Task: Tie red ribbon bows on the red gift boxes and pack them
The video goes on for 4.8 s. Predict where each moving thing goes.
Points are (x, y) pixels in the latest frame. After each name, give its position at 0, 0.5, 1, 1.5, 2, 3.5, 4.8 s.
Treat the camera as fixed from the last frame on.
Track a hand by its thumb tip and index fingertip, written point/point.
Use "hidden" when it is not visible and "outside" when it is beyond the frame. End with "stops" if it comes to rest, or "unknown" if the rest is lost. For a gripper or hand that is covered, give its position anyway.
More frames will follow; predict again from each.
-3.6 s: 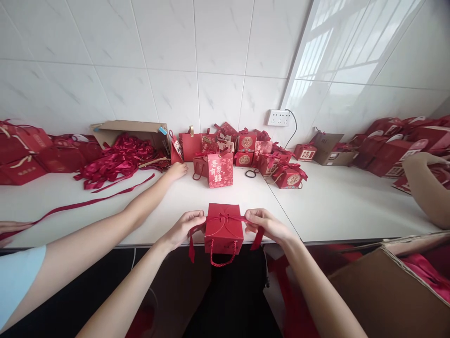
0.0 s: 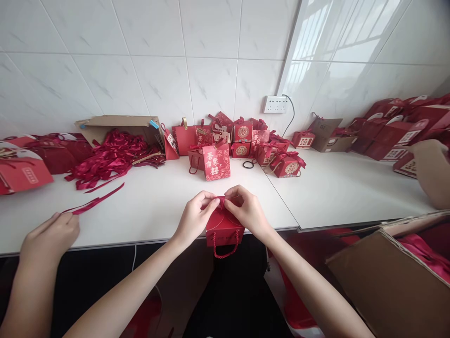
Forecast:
red satin ribbon: (221, 201) (223, 204) (223, 206) (223, 209) (224, 207) (229, 208) (231, 205)
left hand: (220, 199)/(218, 203) (220, 197)/(218, 202) (214, 197)/(213, 201) (208, 207)/(208, 213) (212, 211)/(207, 216) (225, 206)/(227, 209) (226, 207)/(228, 211)
right hand: (225, 201)/(226, 198) (228, 206)/(227, 205) (234, 204)/(231, 208) (247, 205)/(239, 212) (231, 208)/(247, 222) (215, 196)/(208, 199) (242, 199)/(248, 207)

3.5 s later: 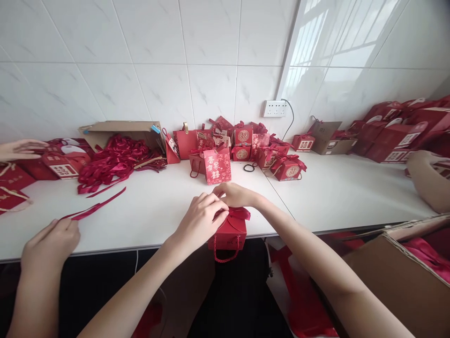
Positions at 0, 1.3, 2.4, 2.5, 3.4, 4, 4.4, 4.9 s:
red gift box with rope handles: (227, 226) (227, 226) (228, 223) (229, 223) (231, 222) (213, 226) (223, 221) (227, 221)
red satin ribbon: (231, 212) (232, 209) (227, 210) (227, 209) (232, 211) (213, 211) (227, 212) (229, 216)
left hand: (227, 210)/(229, 213) (228, 210)/(229, 215) (213, 212)/(202, 226) (215, 212)/(203, 226) (222, 229)/(213, 214) (210, 211)/(213, 205) (218, 210)/(224, 205) (219, 202)/(220, 204)
right hand: (216, 200)/(210, 203) (244, 203)/(249, 211) (240, 203)/(253, 217) (242, 203)/(254, 218) (260, 199)/(246, 198) (239, 239)/(237, 240) (206, 239)/(200, 230) (226, 243)/(220, 241)

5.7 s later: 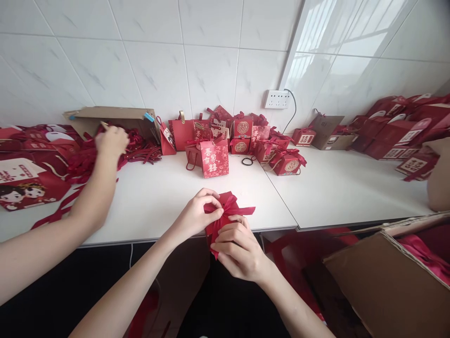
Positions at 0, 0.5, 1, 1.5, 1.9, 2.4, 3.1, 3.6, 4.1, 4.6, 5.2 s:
left hand: (222, 209)/(220, 213) (224, 210)/(221, 213) (222, 210)/(219, 214) (223, 211)/(220, 215) (217, 202)/(217, 200) (216, 202)/(213, 206) (217, 208)/(211, 212) (214, 204)/(209, 209) (215, 203)/(213, 206) (211, 205)/(200, 220) (209, 207)/(203, 217)
right hand: (219, 247)/(212, 248) (259, 200)/(252, 209) (248, 213)/(255, 228) (255, 230)/(269, 244) (241, 194)/(247, 204) (205, 265)/(208, 234) (219, 247)/(209, 239) (218, 248)/(209, 240) (243, 181)/(244, 203) (229, 197)/(238, 208) (221, 208)/(227, 194)

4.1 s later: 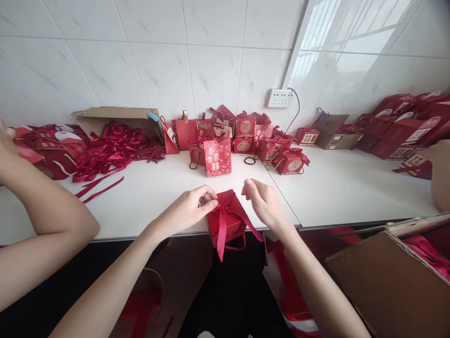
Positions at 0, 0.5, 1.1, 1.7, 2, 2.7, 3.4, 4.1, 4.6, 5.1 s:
red satin ribbon: (224, 209) (222, 209) (223, 206) (224, 214) (223, 216) (224, 210) (224, 213) (223, 209) (223, 206) (215, 205)
left hand: (218, 201)/(216, 203) (214, 203)/(204, 217) (212, 205)/(207, 215) (211, 201)/(204, 214) (212, 203)/(208, 211) (224, 208)/(224, 212) (224, 209)/(224, 212) (214, 200)/(206, 213) stops
right hand: (246, 180)/(247, 201) (232, 195)/(241, 206) (225, 206)/(230, 192) (231, 216)/(220, 213) (227, 229)/(221, 230) (225, 223)/(219, 224) (224, 233)/(217, 235) (230, 195)/(238, 207) (238, 197)/(242, 208) (222, 204)/(214, 205)

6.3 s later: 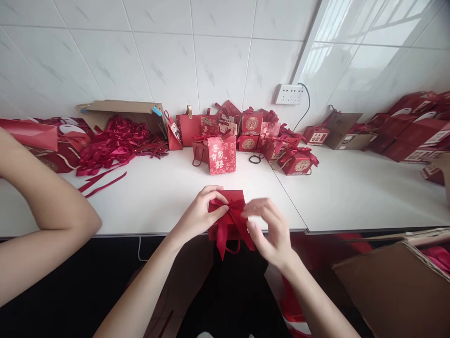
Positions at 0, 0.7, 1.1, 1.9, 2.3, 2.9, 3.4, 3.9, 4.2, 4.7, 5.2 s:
red gift box with rope handles: (227, 216) (228, 217) (228, 218) (229, 217) (229, 218) (234, 223) (284, 241) (307, 254) (299, 257) (294, 250) (296, 253)
red satin ribbon: (229, 209) (227, 211) (226, 213) (226, 213) (227, 215) (232, 224) (294, 253) (311, 269) (295, 273) (289, 258) (305, 267)
left hand: (227, 206)/(226, 207) (210, 199)/(211, 193) (216, 206)/(217, 212) (216, 193)/(210, 200) (215, 205)/(213, 203) (223, 221)/(221, 228) (282, 272)/(295, 283) (280, 295)/(287, 293) (294, 225)/(284, 197) (278, 229)/(265, 213) (295, 285)/(305, 297)
right hand: (248, 220)/(241, 220) (227, 235)/(237, 195) (226, 239)/(236, 199) (227, 237)/(235, 199) unknown

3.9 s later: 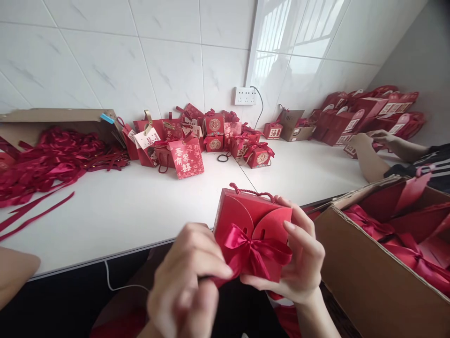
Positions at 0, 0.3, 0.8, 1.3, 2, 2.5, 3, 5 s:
red gift box with rope handles: (252, 235) (245, 239) (245, 234) (242, 236) (267, 243) (278, 247) (274, 251) outside
red satin ribbon: (250, 246) (241, 254) (240, 243) (249, 247) (277, 254) (288, 262) (285, 266) hidden
left hand: (212, 276)/(230, 273) (239, 212)/(233, 190) (220, 219)/(216, 207) (242, 264)/(246, 271) (258, 274)/(269, 280) (269, 281)/(282, 290) (261, 285)/(279, 300) outside
right hand: (245, 277)/(283, 223) (241, 277)/(278, 234) (237, 266)/(274, 223) (239, 269)/(274, 220) (259, 282)/(311, 229) (269, 290)/(328, 235) (265, 297)/(325, 240) outside

